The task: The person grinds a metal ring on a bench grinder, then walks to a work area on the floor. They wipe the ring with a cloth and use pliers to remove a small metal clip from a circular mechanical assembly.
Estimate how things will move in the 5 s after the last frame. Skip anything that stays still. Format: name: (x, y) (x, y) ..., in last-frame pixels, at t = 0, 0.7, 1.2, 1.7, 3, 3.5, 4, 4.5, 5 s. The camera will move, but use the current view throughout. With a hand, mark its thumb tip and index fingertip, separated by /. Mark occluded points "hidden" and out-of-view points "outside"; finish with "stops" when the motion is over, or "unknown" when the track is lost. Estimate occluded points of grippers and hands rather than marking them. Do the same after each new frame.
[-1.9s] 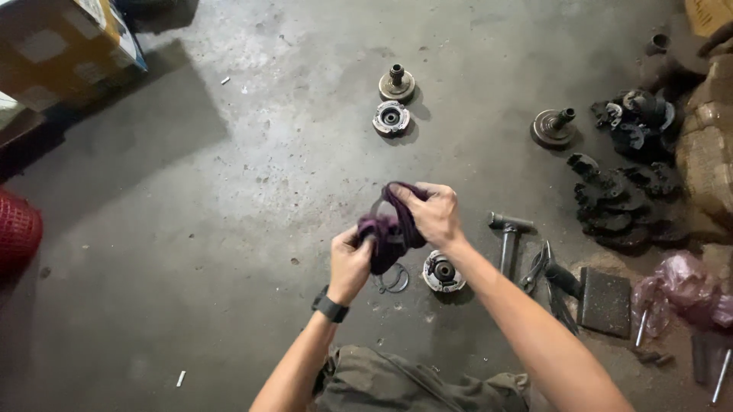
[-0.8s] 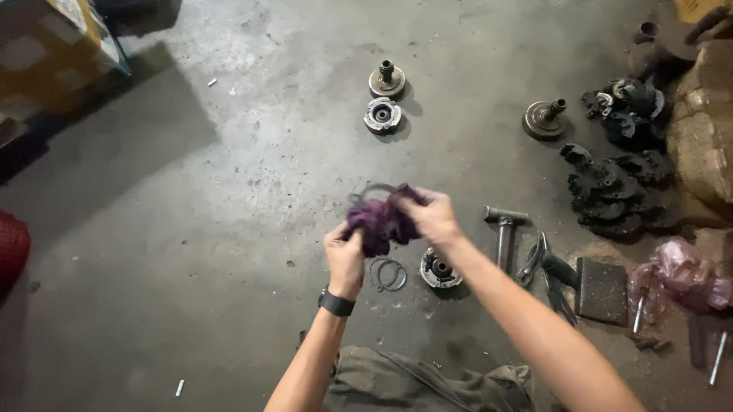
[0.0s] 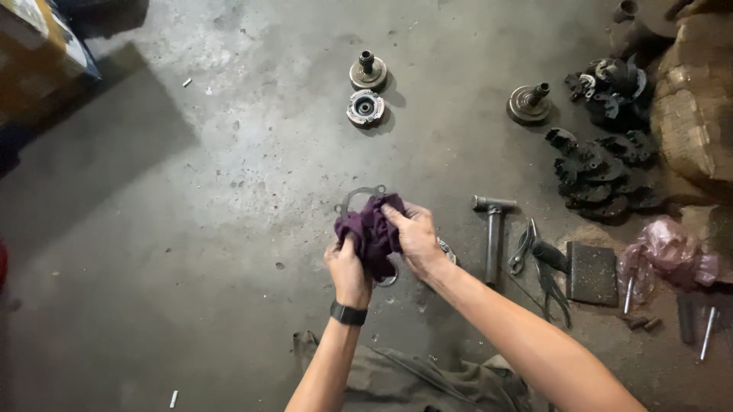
purple cloth: (371, 232) (388, 225) (382, 227) (333, 190) (354, 209) (365, 202) (369, 222) (374, 217) (375, 209)
three-eared metal ring: (363, 206) (386, 209) (371, 196) (364, 164) hidden (425, 173) stops
plain thin dark ring: (386, 275) (386, 275) (386, 275) (386, 275) (369, 189) (354, 168) (370, 188) (383, 198) (385, 197)
left hand: (352, 232)/(359, 226) (364, 223)/(373, 222) (347, 220)/(354, 217) (329, 188)/(337, 184) (343, 201)/(351, 197) (321, 173)/(333, 171) (343, 198)/(348, 189) (356, 205)/(365, 193) (355, 206)/(362, 191)
right hand: (386, 207)/(379, 211) (408, 202)/(393, 194) (392, 190)/(387, 190) (385, 156)/(380, 156) (390, 185)/(389, 184) (421, 172)/(413, 167) (389, 186)/(379, 182) (399, 196)/(389, 187) (395, 196)/(384, 188)

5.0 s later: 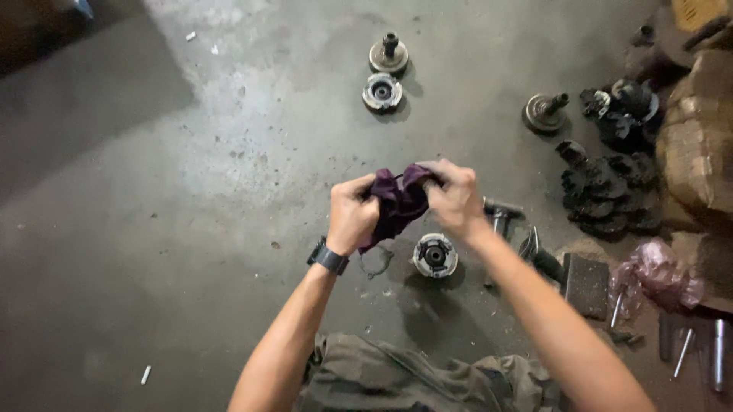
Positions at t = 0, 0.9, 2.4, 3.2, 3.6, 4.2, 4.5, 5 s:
purple cloth: (396, 200) (360, 203) (322, 225) (354, 212) (379, 202) (377, 221) (374, 203) (386, 217)
plain thin dark ring: (400, 190) (357, 160) (453, 187) stops
three-eared metal ring: (374, 261) (374, 261) (394, 233) (376, 170) (366, 185) (386, 215) (361, 191) (396, 215)
left hand: (377, 195)/(385, 180) (347, 184)/(352, 180) (295, 227)/(302, 231) (347, 190)/(356, 191) (335, 191)/(346, 186) (356, 202)/(366, 200) (337, 201)/(347, 203) (370, 212)/(376, 214)
right hand: (419, 189)/(408, 180) (400, 220)/(399, 196) (396, 237)/(400, 225) (376, 236)/(371, 215) (443, 160)/(430, 156) (396, 194)/(384, 193) (404, 197)/(394, 198) (413, 204)/(396, 193)

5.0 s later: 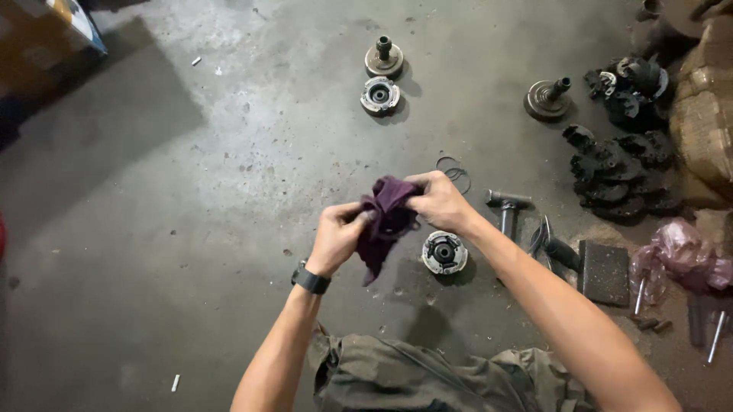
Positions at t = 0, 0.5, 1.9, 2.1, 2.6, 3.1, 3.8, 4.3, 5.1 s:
purple cloth: (386, 217) (372, 212) (370, 217) (367, 213) (376, 220) (347, 238) (372, 222) outside hidden
three-eared metal ring: (392, 215) (367, 201) (359, 201) (363, 199) (365, 197) (353, 220) (450, 192) stops
left hand: (369, 214)/(375, 215) (347, 206)/(350, 216) (342, 209)/(348, 208) (334, 211)/(344, 214) (340, 200)/(338, 216) (324, 220)/(335, 227) (368, 240)/(363, 216) (544, 226)/(564, 184) (411, 242)/(410, 223)
right hand: (411, 203)/(394, 193) (397, 208)/(386, 201) (385, 209)/(377, 204) (412, 207)/(400, 186) (393, 213)/(387, 206) (374, 206)/(374, 201) (440, 200)/(444, 196) (725, 172)/outside (507, 178)/(510, 170)

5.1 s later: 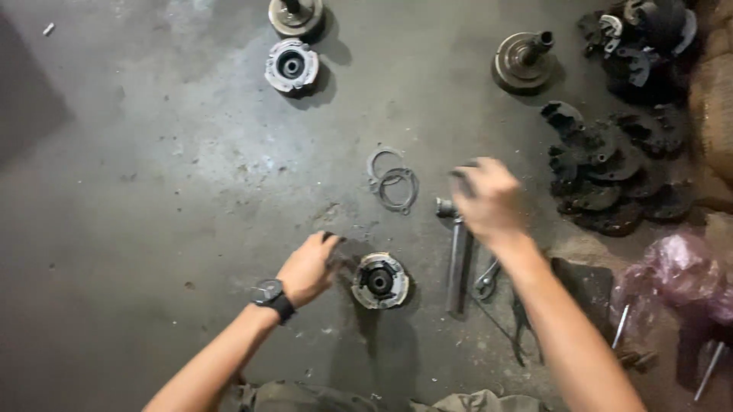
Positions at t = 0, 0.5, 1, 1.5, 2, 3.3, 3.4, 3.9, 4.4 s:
three-eared metal ring: (386, 167) (386, 167) (362, 148) (357, 262) (383, 280) stops
silver pliers: (488, 278) (488, 278) (488, 278) (488, 278) (488, 278) (485, 268) (478, 282) (397, 316) (399, 277)
left hand: (340, 265)/(339, 239) (353, 201)/(348, 188) (351, 153)/(342, 140) (330, 259)/(333, 257) (365, 284)/(351, 285) stops
right hand: (458, 181)/(462, 169) (417, 187)/(424, 165) (427, 181)/(431, 176) (393, 255)/(392, 250) (404, 272)/(406, 271) (481, 270)/(488, 281) (479, 274)/(476, 276) (395, 302)/(396, 293) (405, 262)/(408, 266)

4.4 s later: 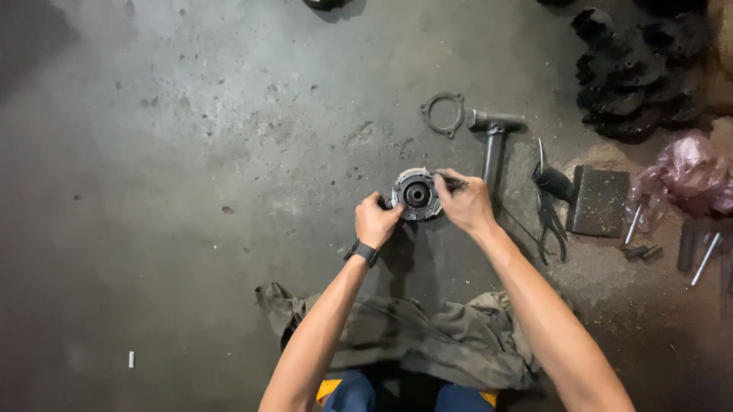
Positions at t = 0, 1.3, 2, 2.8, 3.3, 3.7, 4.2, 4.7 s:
plain thin dark ring: hidden (440, 126) (432, 157) (415, 193) stops
three-eared metal ring: (443, 113) (438, 128) (376, 179) (360, 188) (377, 203) (400, 197) (385, 195) (365, 190)
silver pliers: (448, 180) (467, 172) stops
left hand: (400, 203)/(385, 207) (397, 209)/(383, 214) (360, 180)/(365, 174) (342, 187)/(349, 185) (365, 190)/(372, 186) (380, 196)/(383, 192) (365, 196)/(370, 195) (347, 194)/(353, 191)
right hand: (445, 173)/(445, 180) (451, 111)/(452, 102) (448, 162)/(451, 160) (428, 217)/(422, 210) (439, 186)/(439, 182) (443, 173)/(448, 172) (454, 173)/(458, 177) (429, 190)/(446, 182)

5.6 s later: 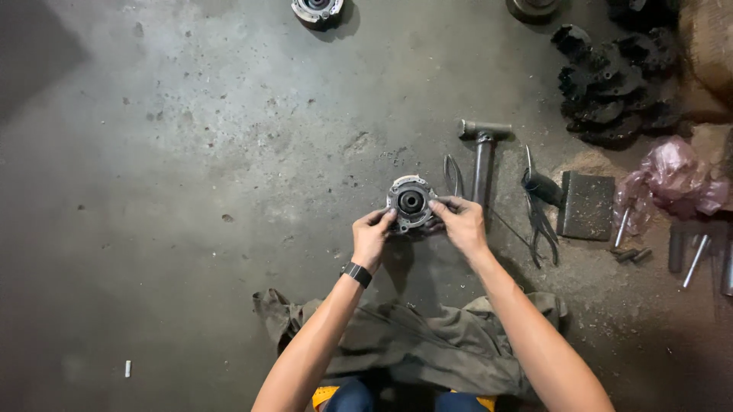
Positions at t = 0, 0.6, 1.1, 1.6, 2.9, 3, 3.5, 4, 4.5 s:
silver pliers: (454, 179) (454, 179) (454, 179) (454, 179) (445, 177) (423, 182) (407, 187) (409, 188) (476, 209)
small metal clip: hidden hidden hidden hidden (386, 165) (390, 169) (394, 176) (400, 177) hidden
left hand: (391, 212)/(394, 210) (395, 213)/(389, 226) (396, 215)/(390, 227) (397, 215)/(387, 229) (384, 170)/(385, 162) (387, 174)/(388, 166) (396, 183)/(390, 176) (400, 185)/(394, 176) (360, 209)/(359, 193)
right hand: (433, 205)/(430, 204) (430, 194)/(431, 197) (429, 194)/(432, 197) (430, 195)/(440, 191) (442, 184)/(432, 190) (426, 191)/(419, 198) (408, 198)/(419, 209) (412, 195)/(418, 212) (468, 220)/(458, 226)

